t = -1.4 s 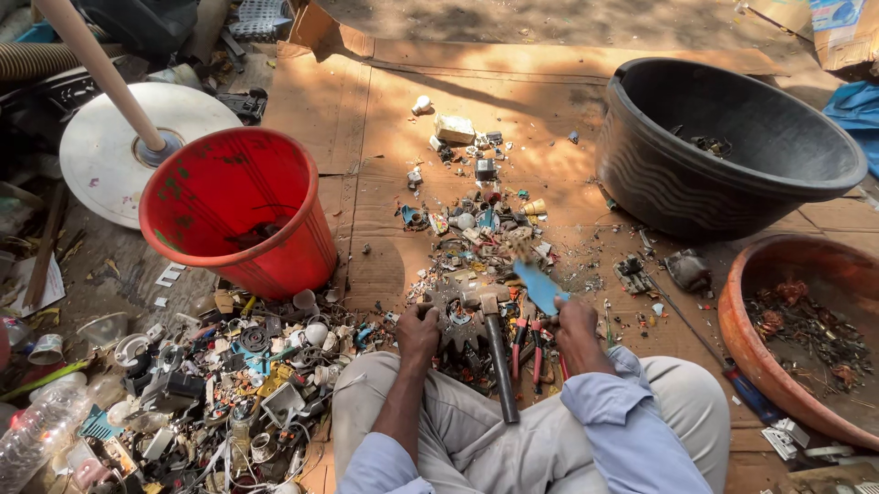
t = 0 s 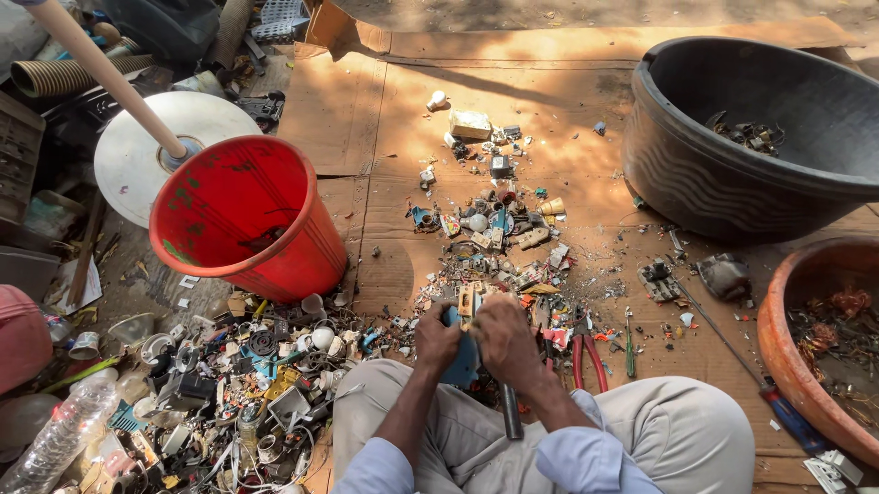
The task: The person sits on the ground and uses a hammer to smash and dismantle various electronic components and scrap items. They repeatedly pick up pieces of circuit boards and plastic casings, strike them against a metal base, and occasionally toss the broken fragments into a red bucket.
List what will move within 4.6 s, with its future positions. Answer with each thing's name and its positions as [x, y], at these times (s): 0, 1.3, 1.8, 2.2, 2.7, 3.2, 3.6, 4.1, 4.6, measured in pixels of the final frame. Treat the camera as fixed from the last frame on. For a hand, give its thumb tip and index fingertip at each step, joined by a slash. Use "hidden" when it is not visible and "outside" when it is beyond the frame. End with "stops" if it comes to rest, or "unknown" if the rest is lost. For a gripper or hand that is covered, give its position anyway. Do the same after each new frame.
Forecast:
hammer with black handle: [507, 391] [507, 391] [507, 391] [507, 391] [507, 391] [496, 363] [494, 347] [438, 303] [440, 293]
flat blue plastic casing piece: [461, 354] [445, 333] [453, 355] [443, 350] [334, 361] [195, 375] stops
brown circuit board: [470, 301] [466, 311] [477, 327] [497, 309] [461, 335] [431, 304] [428, 304] [422, 294] [426, 295]
left hand: [458, 320]/[454, 302] [457, 329]/[453, 327] [459, 341]/[459, 323] [435, 319]/[438, 310] [400, 316]/[406, 318] [431, 314]/[433, 325] [434, 316]/[430, 318] stops
right hand: [474, 328]/[478, 325] [498, 310]/[504, 308] [481, 334]/[486, 312] [499, 314]/[500, 303] [466, 341]/[459, 330] [496, 334]/[510, 332] [494, 331]/[500, 331] [467, 323]/[471, 301] [475, 321]/[483, 295]

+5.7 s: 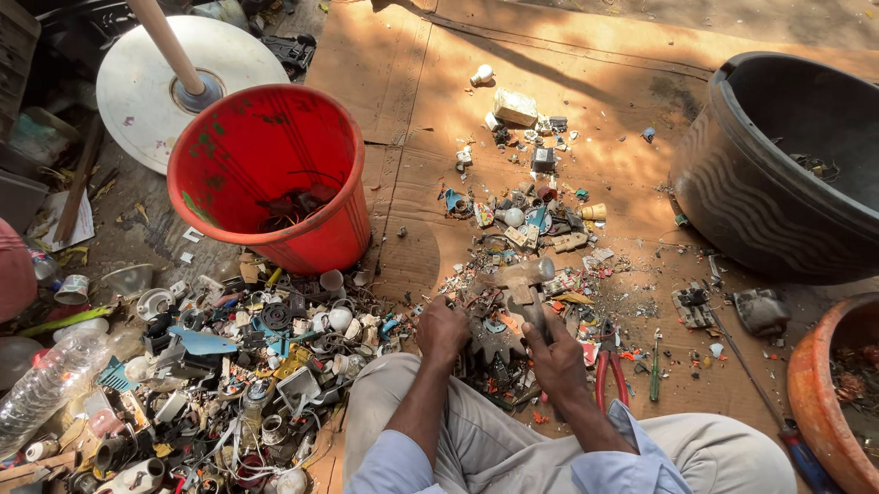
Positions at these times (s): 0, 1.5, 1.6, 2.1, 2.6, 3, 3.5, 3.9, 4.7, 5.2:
hammer with black handle: [532, 307] [543, 319] [532, 301] [523, 295] [548, 345] [548, 340] [535, 352] stops
brown circuit board: [467, 292] [463, 285] [463, 285] [463, 285] [483, 287] [492, 286] [488, 287] [402, 288] [399, 273] [399, 273]
small component with red wire: hidden [428, 270] [425, 267] [432, 268] hidden hidden hidden [428, 263] [432, 256] [453, 281]
left hand: [461, 307]/[446, 306] [433, 287]/[431, 292] [433, 287]/[431, 290] [436, 286]/[435, 286] [491, 299]/[488, 291] [482, 296]/[490, 286] [475, 292]/[483, 281] [435, 268]/[426, 260] [438, 270]/[435, 265] [458, 281]/[455, 292]
right hand: [527, 324]/[534, 307] [535, 328]/[544, 306] [528, 319]/[546, 291] [521, 320]/[537, 291] [536, 339]/[538, 344] [533, 340]/[546, 342] [536, 335]/[545, 331] [519, 300]/[516, 291] [499, 375]/[507, 370] [490, 336]/[493, 330]

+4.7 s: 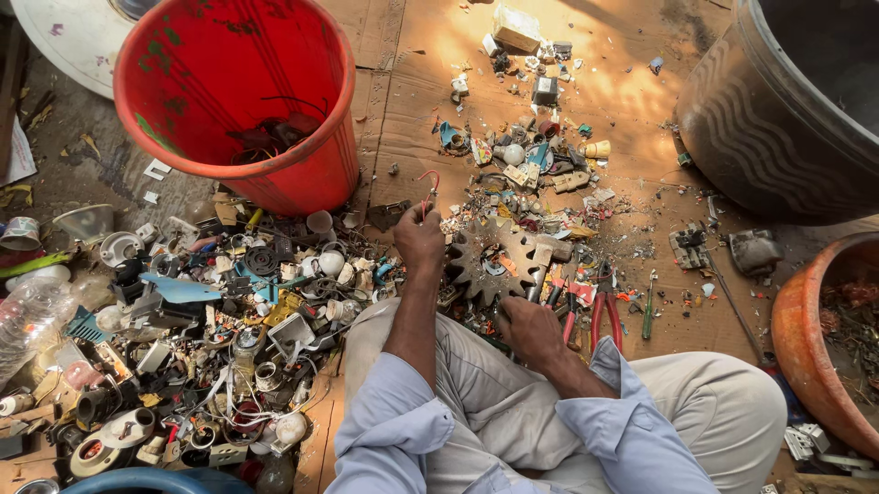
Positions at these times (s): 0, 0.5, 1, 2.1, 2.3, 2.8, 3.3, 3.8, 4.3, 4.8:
hammer with black handle: [537, 285] [537, 285] [532, 296] [519, 267] [499, 263] [509, 258] [535, 307] [562, 297] [554, 297] [554, 297]
small component with red wire: [429, 196] [451, 223] [448, 220] [439, 207] [441, 206] [440, 210] [466, 242] [504, 269] [509, 266] [504, 272]
left hand: [435, 211]/[431, 206] [457, 224]/[453, 235] [449, 228]/[449, 236] [436, 221]/[437, 231] [438, 220]/[436, 227] [435, 225]/[434, 230] [460, 266]/[462, 269] [507, 279]/[499, 274] [508, 275]/[513, 278] [499, 268]/[501, 277]
right hand: [498, 319]/[505, 314] [491, 280]/[493, 274] [540, 270]/[549, 261] [513, 289]/[524, 259] [500, 284]/[507, 258] [503, 277]/[517, 248] [520, 296]/[527, 296] [513, 279]/[504, 278] [527, 274]/[517, 270] [513, 279]/[505, 271]

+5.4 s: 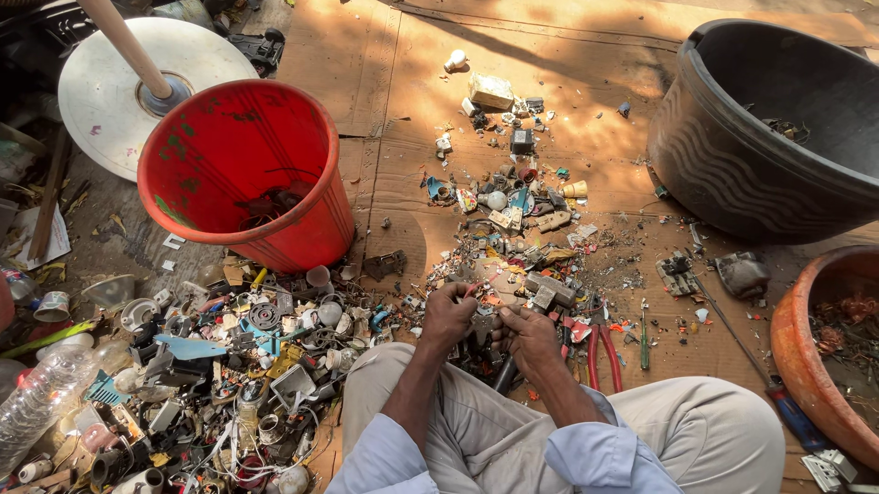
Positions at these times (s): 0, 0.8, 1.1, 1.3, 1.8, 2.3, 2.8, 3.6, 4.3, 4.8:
hammer with black handle: [526, 333] [526, 333] [526, 333] [526, 333] [526, 333] [526, 333] [526, 333] [534, 341] [547, 332] [541, 283]
small component with red wire: [478, 299] [463, 279] [464, 280] [464, 277] [466, 281] [495, 302] [500, 307] [447, 286] [455, 295] [455, 296]
left hand: [474, 300]/[477, 296] [464, 287]/[465, 290] [464, 287]/[465, 291] [466, 286]/[465, 290] [465, 289]/[466, 290] [494, 307]/[504, 306] [492, 307]/[485, 321] [451, 299]/[444, 287] [466, 325]/[446, 321] [440, 320]/[444, 330]
right hand: [507, 310]/[499, 311] [496, 357]/[490, 353] [497, 360]/[495, 356] [499, 357]/[499, 356] [504, 348]/[508, 346] [574, 321]/[575, 297] [517, 314]/[515, 301] [522, 325]/[534, 318] [540, 308]/[542, 321] [530, 305]/[549, 275]

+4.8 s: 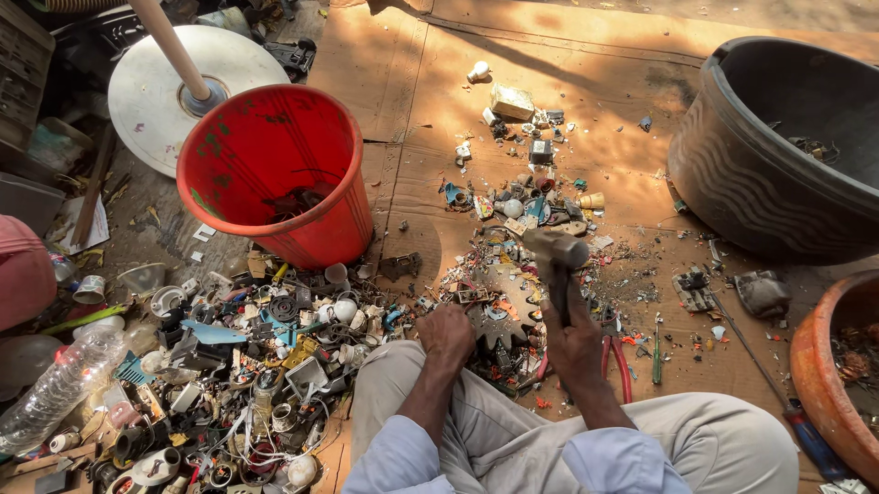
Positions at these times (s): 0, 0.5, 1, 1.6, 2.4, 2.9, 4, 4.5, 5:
hammer with black handle: [558, 284] [512, 299] [510, 299] [502, 303] [496, 304] [537, 327] [543, 328] [526, 339] [526, 339]
small component with red wire: [471, 295] [470, 295] [468, 294] [464, 295] [461, 296] [460, 286] [385, 243] [378, 239] [374, 258]
left hand: [456, 319]/[459, 328] [460, 315]/[459, 326] [459, 315]/[460, 325] [459, 318]/[455, 327] [459, 308]/[460, 316] [457, 293]/[465, 295] [400, 255]/[396, 256] [385, 252]/[382, 252] [385, 257]/[385, 264]
right hand: [547, 306]/[567, 277] [513, 330]/[529, 291] [510, 329]/[527, 293] [500, 325]/[515, 297] [492, 323]/[503, 311] [526, 314]/[527, 316] [540, 327]/[556, 311] [439, 267]/[447, 261] [409, 221]/[414, 224]

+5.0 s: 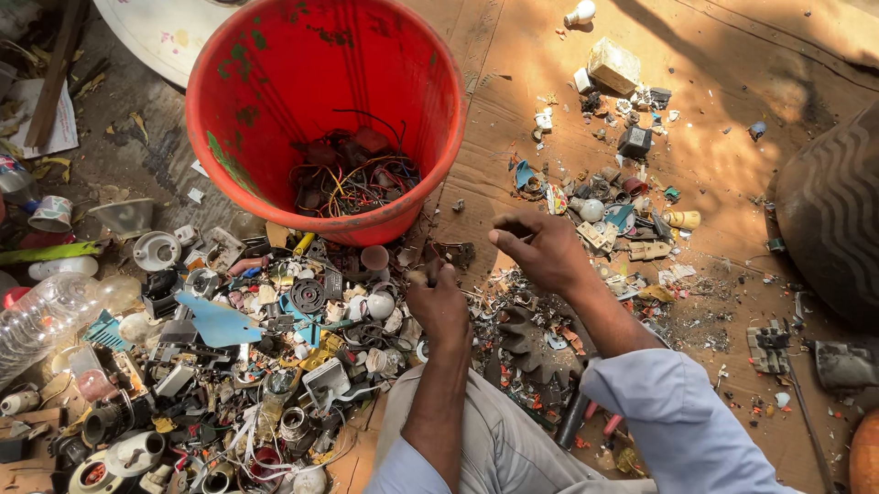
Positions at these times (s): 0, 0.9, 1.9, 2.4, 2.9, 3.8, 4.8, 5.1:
hammer with black handle: [582, 398] [582, 398] [582, 398] [582, 398] [582, 398] [614, 389] [602, 387] [593, 381]
small component with red wire: [433, 263] [435, 258] [494, 298] [561, 344] [598, 370] [539, 333] [525, 316] [529, 317]
left hand: [447, 267]/[444, 273] [453, 265]/[453, 260] [496, 309]/[497, 297] [559, 348]/[559, 341] [584, 379]/[584, 376] [533, 364]/[516, 325] [531, 346]/[525, 335] [532, 341]/[526, 338]
right hand: [496, 240]/[497, 240] [505, 290]/[510, 291] [728, 378]/[719, 370] [605, 381]/[599, 364] [634, 343]/[632, 346] [588, 383]/[598, 384] [582, 396]/[597, 360] [578, 397]/[592, 365]

